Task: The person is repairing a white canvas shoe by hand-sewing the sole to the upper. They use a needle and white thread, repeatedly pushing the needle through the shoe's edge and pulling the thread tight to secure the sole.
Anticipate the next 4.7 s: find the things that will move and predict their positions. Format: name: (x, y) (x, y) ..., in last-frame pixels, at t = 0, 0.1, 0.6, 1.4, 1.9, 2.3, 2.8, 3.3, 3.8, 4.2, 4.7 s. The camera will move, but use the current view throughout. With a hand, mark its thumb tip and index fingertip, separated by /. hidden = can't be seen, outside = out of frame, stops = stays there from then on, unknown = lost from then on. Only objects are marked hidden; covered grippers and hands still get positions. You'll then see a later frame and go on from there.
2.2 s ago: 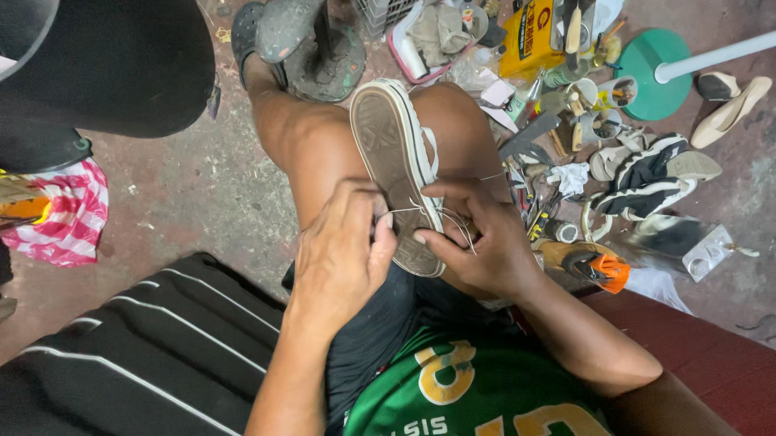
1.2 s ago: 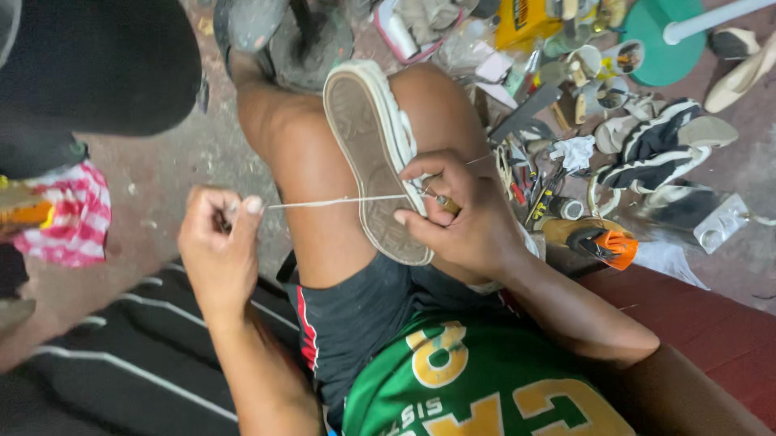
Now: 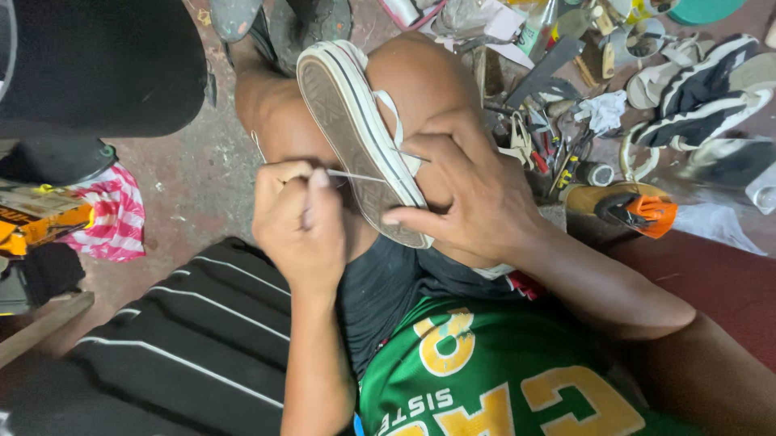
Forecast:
white canvas sandal with brown sole: (364, 143) (355, 136) (355, 138) (353, 133) (360, 132) (356, 145) (358, 136) (345, 139) (345, 161) (344, 157) (345, 152)
sewing awl with wooden handle: (431, 163) (433, 160) (465, 165) (444, 131) (519, 114) (452, 190) (454, 184) (416, 154) (434, 160) (435, 155) (422, 161)
white thread: (358, 177) (356, 191) (366, 190) (370, 189) (358, 173) (367, 190) stops
left hand: (320, 175)/(318, 199) (301, 192)/(313, 213) (385, 193)/(344, 190) (359, 191)/(330, 196) (196, 168)/(169, 178) (393, 207)/(350, 169) (396, 196)/(354, 164) (389, 186)/(346, 157) (382, 198)/(342, 175) stops
right hand: (390, 222)/(409, 142) (410, 214)/(426, 144) (455, 138)/(456, 164) (425, 125)/(430, 150) (502, 103)/(474, 103) (429, 191)/(399, 171) (443, 185)/(403, 165) (428, 188)/(408, 167) (417, 170)/(399, 167) (411, 174)/(396, 170) (394, 175)/(402, 172)

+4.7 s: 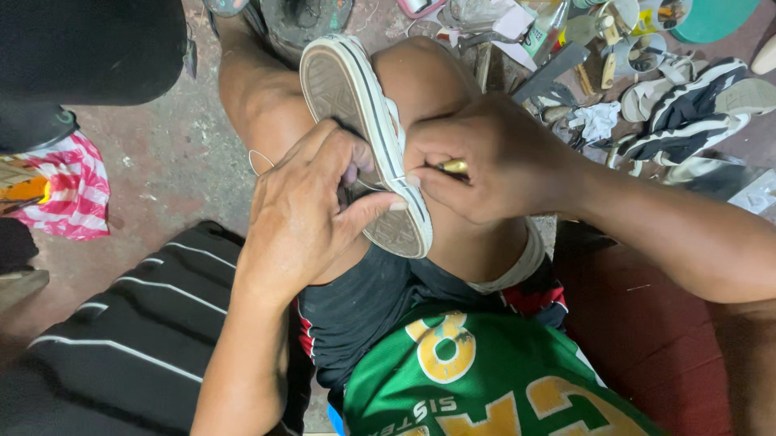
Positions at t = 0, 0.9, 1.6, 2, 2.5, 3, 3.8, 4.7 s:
sewing awl with wooden handle: (449, 167) (441, 155) (403, 173) (406, 179) (451, 138) (434, 192) (427, 183) (431, 181)
white thread: (373, 188) (364, 181) (356, 180) (359, 181) (354, 182) (358, 185) (363, 191) (370, 191)
left hand: (397, 204)/(357, 171) (377, 227)/(310, 164) (400, 210)/(341, 164) (411, 213)/(348, 165) (405, 212)/(340, 159) (408, 218)/(346, 165) (415, 217)/(351, 166) (405, 216)/(354, 177)
right hand: (416, 177)/(426, 176) (424, 169)/(437, 163) (410, 188)/(423, 172) (403, 192)/(434, 174) (428, 180)/(484, 143) (449, 195)/(417, 176) (434, 186)/(405, 177) (417, 188)/(417, 181)

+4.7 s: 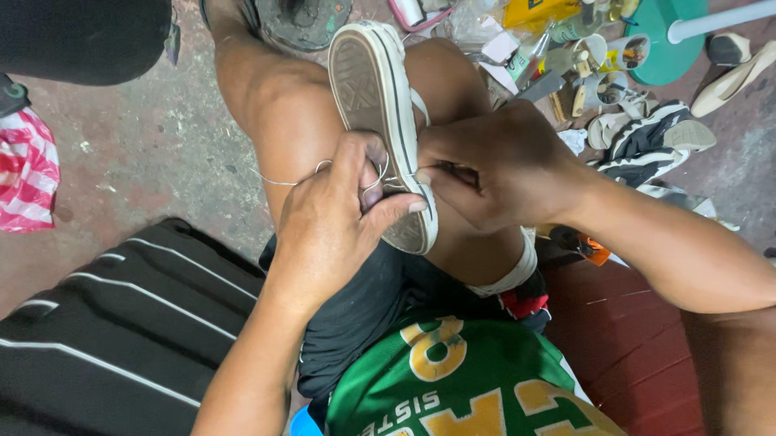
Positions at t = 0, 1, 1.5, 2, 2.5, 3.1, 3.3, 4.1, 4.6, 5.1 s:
white canvas sandal with brown sole: (383, 136) (385, 146) (376, 138) (386, 135) (381, 138) (416, 131) (420, 127) (401, 121) (406, 115) (380, 138)
sewing awl with wooden handle: (451, 172) (462, 172) (449, 173) (450, 174) (534, 143) (498, 158) (482, 165) hidden hidden (453, 196)
white thread: (378, 177) (384, 195) (393, 186) (406, 187) (433, 165) (468, 163) (415, 183) (486, 131) (491, 120) (401, 184)
left hand: (420, 204)/(376, 156) (353, 183)/(368, 183) (382, 186)/(376, 174) (388, 189)/(376, 171) (425, 195)/(369, 152) (434, 176)/(433, 157) (398, 191)/(392, 133) (451, 211)/(409, 88) (447, 209)/(407, 95) (373, 195)/(359, 189)
right hand: (435, 177)/(438, 169) (419, 177)/(407, 169) (420, 176)/(422, 162) (431, 189)/(458, 164) (501, 141)/(546, 142) (461, 230)/(478, 188) (468, 183)/(475, 158) (671, 52)/(668, 57) (468, 183)/(454, 152) (409, 219)/(418, 162)

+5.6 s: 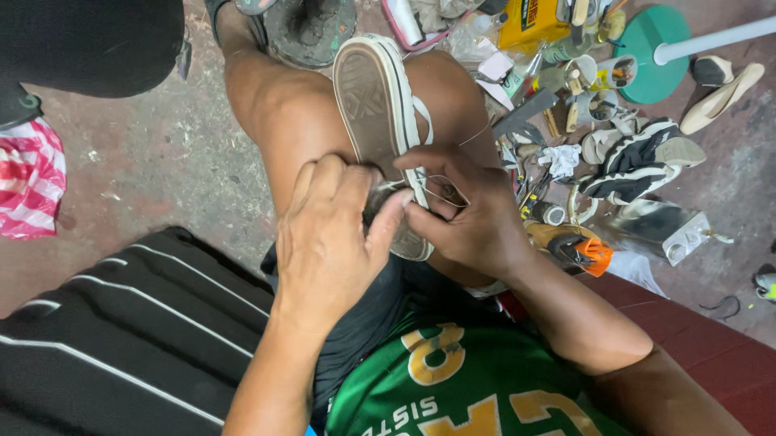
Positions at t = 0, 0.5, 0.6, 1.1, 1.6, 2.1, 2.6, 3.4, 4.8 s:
white canvas sandal with brown sole: (384, 145) (387, 130) (386, 124) (393, 139) (404, 130) (423, 143) (416, 137) (588, 157) (466, 90)
sewing awl with wooden handle: (449, 191) (447, 177) (446, 170) (459, 172) (472, 174) (485, 168) (501, 161) (693, 193) (673, 211)
white thread: (424, 187) (333, 168) (323, 158) (381, 182) (403, 170) (409, 192) (405, 179) (579, 161) (509, 175)
left hand: (399, 197)/(371, 186) (246, 160)/(216, 171) (246, 165)/(194, 134) (394, 185)/(368, 188) (381, 177)/(369, 191) (425, 201)/(375, 197) (432, 209)/(372, 174) (574, 215)/(563, 86) (476, 188)/(418, 69)
right hand: (407, 202)/(407, 160) (402, 194)/(409, 150) (403, 189)/(411, 141) (453, 242)/(469, 110) (428, 220)/(456, 138) (505, 177)/(504, 198) (483, 163)/(485, 169) (746, 147)/(714, 156) (703, 187)/(671, 172)

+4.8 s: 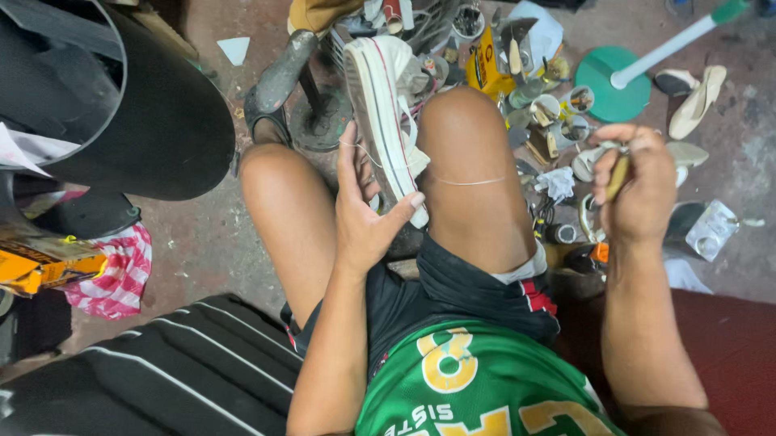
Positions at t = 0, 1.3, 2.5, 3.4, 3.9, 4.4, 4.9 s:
white canvas sandal with brown sole: (386, 130) (383, 161) (383, 150) (378, 150) (375, 162) (369, 160) (365, 158)
sewing awl with wooden handle: (620, 170) (453, 178) (450, 196) (450, 190) (451, 174) (444, 167) (421, 167)
white thread: (449, 182) (330, 202) (386, 194) stops
left hand: (420, 198)/(348, 126) (239, 208)/(233, 211) (411, 213)/(372, 177) (405, 195)/(371, 169) (405, 197)/(366, 176) (400, 194)/(363, 172) (401, 191)/(361, 174)
right hand: (633, 141)/(602, 138) (427, 182)/(439, 184) (447, 200)/(422, 182) (447, 193)/(420, 167) (436, 181)/(417, 170) (427, 178)/(414, 171) (405, 180)/(413, 171)

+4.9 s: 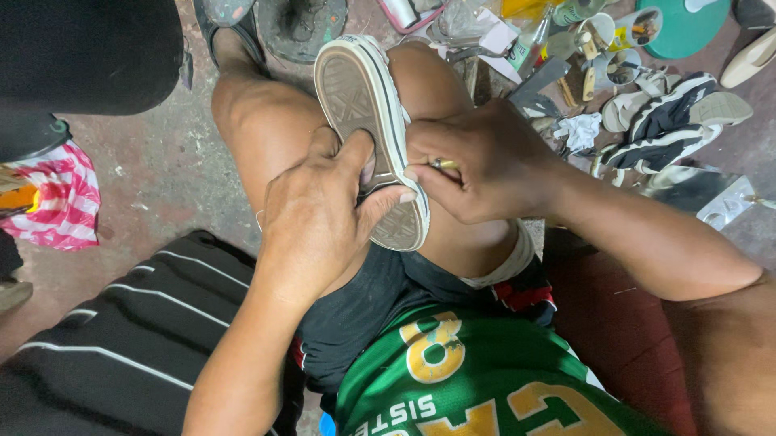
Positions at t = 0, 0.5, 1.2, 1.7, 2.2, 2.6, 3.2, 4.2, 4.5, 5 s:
white canvas sandal with brown sole: (372, 142) (398, 137) (373, 136) (381, 131) (373, 135) (377, 126) (390, 122) (393, 123) (389, 133) (383, 134)
sewing awl with wooden handle: (441, 163) (476, 152) (444, 168) (426, 170) (424, 165) (493, 140) (469, 192) (625, 78) hidden hidden
white thread: (381, 182) (381, 195) (380, 183) (385, 184) (391, 182) (421, 155) (433, 169) (466, 134) (394, 187) (469, 125)
left hand: (413, 194)/(365, 163) (340, 224)/(323, 219) (352, 175)/(364, 165) (367, 185)/(359, 169) (375, 183)/(360, 163) (414, 185)/(357, 144) (427, 171)/(428, 151) (443, 210)/(395, 98) (432, 209)/(381, 102) (434, 215)/(374, 111)
right hand: (418, 176)/(430, 167) (446, 164)/(455, 158) (423, 177)/(425, 166) (433, 182)/(441, 170) (410, 187)/(449, 162) (459, 152)/(512, 151) (446, 222)/(470, 178) (575, 71)/(594, 71) (436, 215)/(437, 175) (645, 50)/(654, 52)

